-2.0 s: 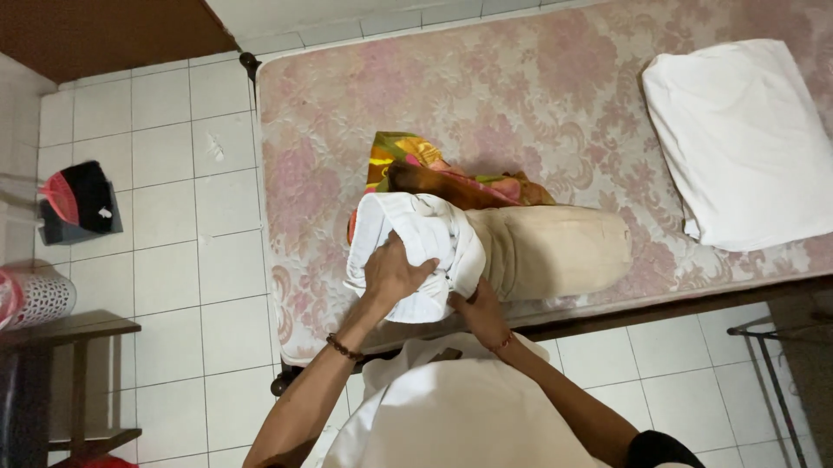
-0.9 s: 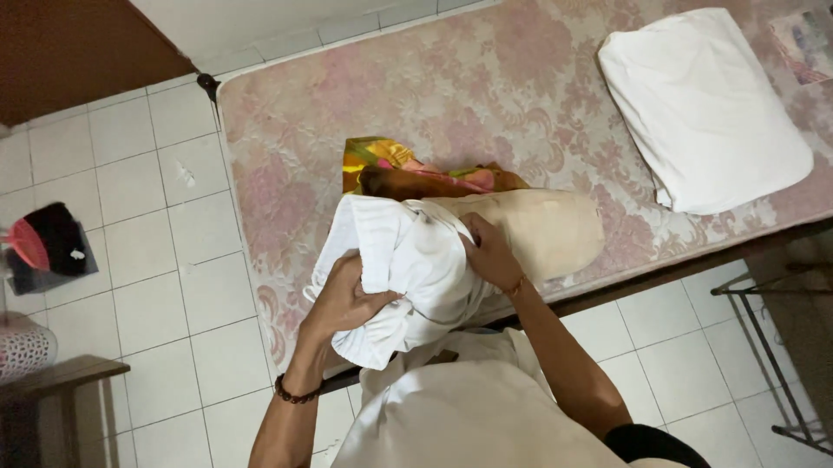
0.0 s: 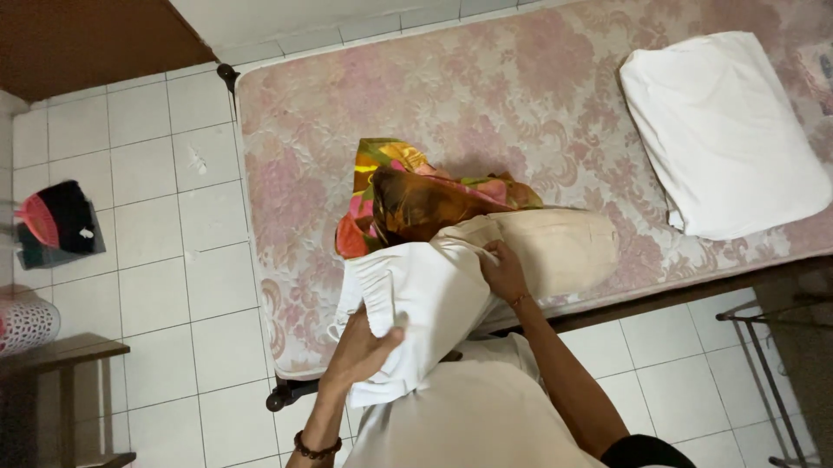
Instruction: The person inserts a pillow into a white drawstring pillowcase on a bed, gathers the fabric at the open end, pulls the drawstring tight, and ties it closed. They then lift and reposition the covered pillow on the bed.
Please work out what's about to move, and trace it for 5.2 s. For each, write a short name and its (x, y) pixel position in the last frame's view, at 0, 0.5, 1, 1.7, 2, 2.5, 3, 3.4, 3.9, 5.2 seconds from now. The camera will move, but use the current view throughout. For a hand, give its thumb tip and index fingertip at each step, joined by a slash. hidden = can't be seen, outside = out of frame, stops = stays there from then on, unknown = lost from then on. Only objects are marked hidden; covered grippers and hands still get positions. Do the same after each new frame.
beige bolster pillow: (527, 250) (524, 249) (542, 249) (535, 253) (532, 253) (573, 233) (534, 250) (513, 259) (508, 260) (555, 243)
white drawstring pillowcase: (419, 306) (419, 307) (435, 299) (462, 271) (445, 262) (441, 219) (439, 269) (402, 281) (394, 281) (420, 296)
left hand: (394, 321)/(389, 301) (392, 350)/(400, 317) (384, 361)/(393, 331) (419, 279)/(407, 246) (446, 282)/(404, 228) (384, 195)/(341, 155) (320, 292)/(307, 242) (316, 305)/(297, 262) (346, 289)/(322, 245) (347, 339)/(350, 310)
right hand: (480, 253)/(484, 251) (469, 244)/(472, 249) (480, 217)/(490, 215) (488, 289)/(493, 292) (485, 283)/(483, 266) (568, 272)/(578, 284) (620, 283)/(623, 300) (519, 301)/(528, 303) (459, 266)/(465, 263) (568, 257)/(564, 252)

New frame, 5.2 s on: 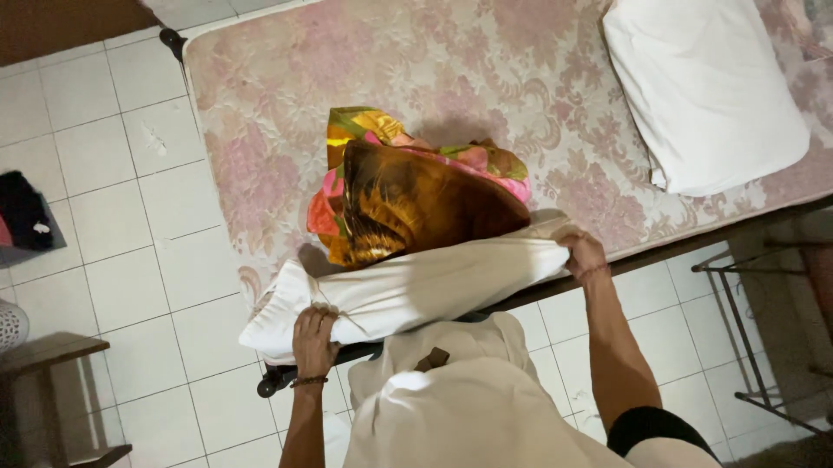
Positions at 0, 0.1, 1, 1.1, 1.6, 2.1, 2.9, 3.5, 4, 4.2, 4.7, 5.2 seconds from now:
beige bolster pillow: (549, 227) (546, 228) (549, 242) (548, 243) (497, 232) (504, 278) (486, 325) (484, 319) (463, 270) (466, 261) (479, 247) (499, 252)
white drawstring pillowcase: (410, 289) (408, 288) (412, 292) (413, 295) (400, 313) (371, 339) (396, 354) (413, 345) (406, 327) (408, 324) (416, 308) (414, 317)
left hand: (336, 339)/(337, 310) (332, 341)/(334, 311) (343, 353)/(336, 310) (351, 347)/(339, 310) (396, 240)/(393, 225) (403, 273)/(399, 277) (454, 280)/(445, 267) (472, 231)/(484, 232) (437, 207)/(442, 194) (430, 243)/(408, 224) (415, 228)/(421, 241) (431, 242)/(436, 254)
right hand: (562, 237)/(557, 232) (557, 246)/(551, 240) (548, 262)/(555, 270) (552, 261)/(557, 272) (543, 287)/(566, 296) (614, 303)/(621, 229) (541, 333)/(521, 292) (510, 322)/(500, 280) (478, 258)/(486, 223) (483, 250)/(496, 220) (505, 260)/(523, 231) (471, 312)/(463, 304)

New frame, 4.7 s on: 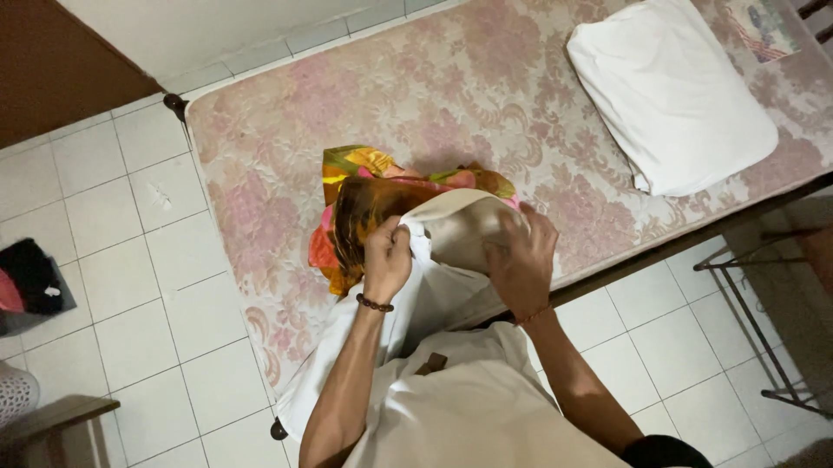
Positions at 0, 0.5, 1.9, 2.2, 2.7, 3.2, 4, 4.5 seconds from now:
beige bolster pillow: (462, 237) (482, 241) (498, 240) hidden hidden hidden hidden hidden
white drawstring pillowcase: (410, 299) (410, 311) (381, 313) (383, 311) (371, 327) (368, 320) (367, 313) (367, 312)
left hand: (402, 226)/(409, 238) (418, 238)/(424, 249) (529, 274)/(482, 216) (508, 256)/(477, 207) (532, 280)/(486, 218) (470, 258)/(461, 240) (465, 263)/(466, 256) (481, 269)/(482, 249)
right hand: (488, 246)/(499, 215) (464, 301)/(455, 295) (688, 197)/(654, 221) (827, 175)/(770, 209) outside outside (470, 267)/(465, 250) (487, 263)/(489, 277)

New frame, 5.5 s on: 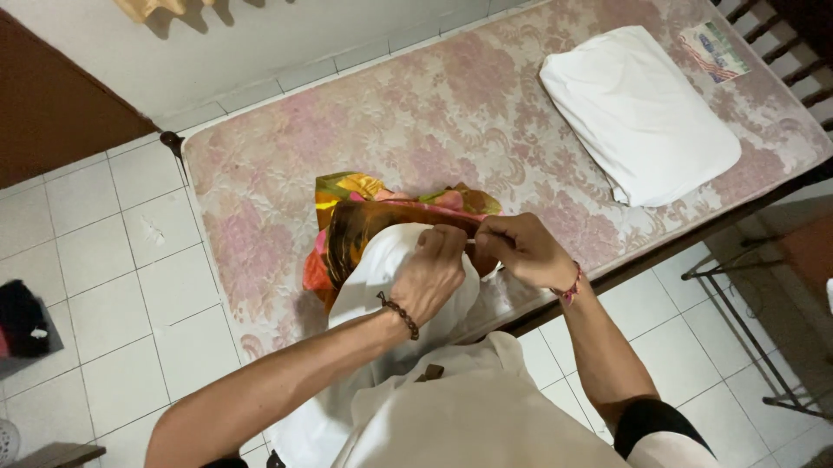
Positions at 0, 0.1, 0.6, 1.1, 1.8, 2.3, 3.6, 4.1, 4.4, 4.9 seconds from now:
white drawstring pillowcase: (371, 306) (370, 304) (376, 340) (382, 333) (379, 330) (392, 327) (394, 326) (387, 324) (379, 319) (364, 310)
left hand: (445, 255)/(443, 237) (440, 261)/(434, 244) (429, 269)/(426, 265) (438, 271)/(434, 273) (433, 269)/(431, 263) (424, 269)/(416, 256) (423, 285)/(423, 280) (445, 265)/(449, 260) (456, 282)/(461, 257) (449, 275)/(455, 259)
right hand: (482, 240)/(484, 250) (480, 234)/(481, 245) (463, 247)/(470, 264) (441, 293)/(440, 289) (445, 280)/(444, 271) (451, 284)/(449, 277) (489, 274)/(488, 261) (464, 280)/(462, 263) (477, 267)/(480, 256) (475, 267)/(471, 254)

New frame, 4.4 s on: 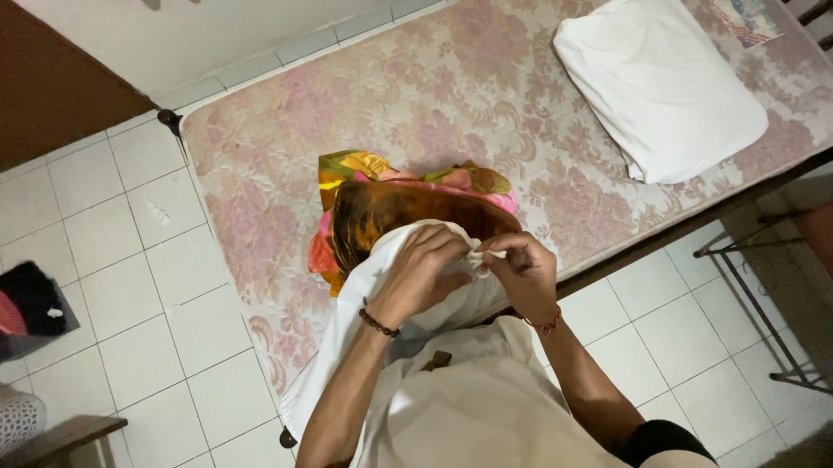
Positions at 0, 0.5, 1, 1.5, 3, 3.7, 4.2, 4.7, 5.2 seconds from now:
beige bolster pillow: hidden hidden hidden hidden hidden hidden (322, 301) (426, 266) (405, 245)
white drawstring pillowcase: (384, 312) (369, 303) (368, 306) (368, 305) (420, 310) (411, 304) (404, 280) (429, 357) (417, 307)
left hand: (463, 275)/(468, 249) (455, 267)/(462, 250) (465, 258)/(460, 250) (469, 262)/(464, 255) (333, 415)/(356, 402) (316, 390)/(329, 395) (352, 344)/(328, 334) (410, 372)/(344, 315) (379, 313)/(361, 309)
right hand: (485, 257)/(488, 246) (483, 257)/(479, 245) (477, 269)/(481, 254) (477, 278)/(477, 261) (511, 251)/(517, 224) (508, 250)/(511, 222) (415, 301)/(395, 207) (459, 276)/(469, 197) (466, 276)/(462, 198)

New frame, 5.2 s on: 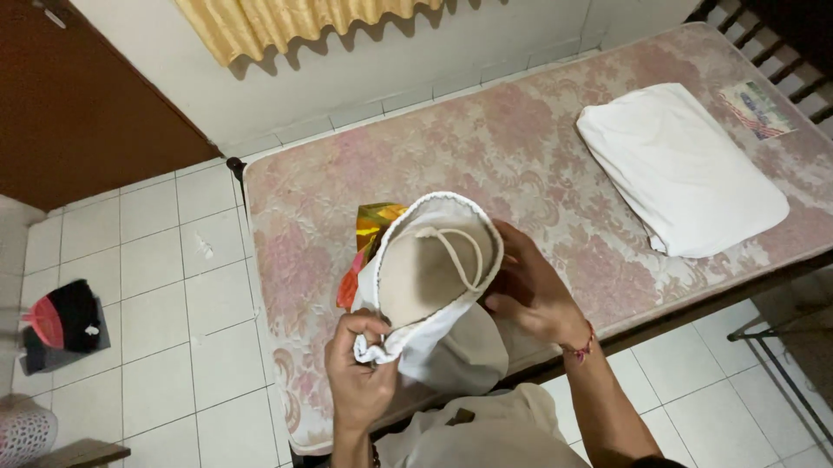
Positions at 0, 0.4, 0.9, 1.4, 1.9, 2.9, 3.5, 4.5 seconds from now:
beige bolster pillow: (429, 273) (433, 275) (426, 254) (429, 264) (390, 258) (412, 276) (444, 300) hidden
white drawstring pillowcase: (436, 331) (434, 342) (429, 334) (387, 310) (381, 303) (381, 306) (406, 305) (410, 312)
left hand: (400, 335)/(384, 328) (414, 338)/(407, 319) (440, 297)/(431, 262) (449, 301)/(443, 273) (458, 292)/(458, 261) (466, 322)/(467, 305) (463, 333)/(465, 305) (469, 358)/(474, 333)
right hand: (483, 306)/(484, 236) (481, 283)/(486, 259) (538, 278)/(533, 284) (588, 294)/(581, 305) (625, 341)/(597, 342) (488, 328)/(491, 337) (522, 344)/(535, 366) (584, 332)/(590, 354)

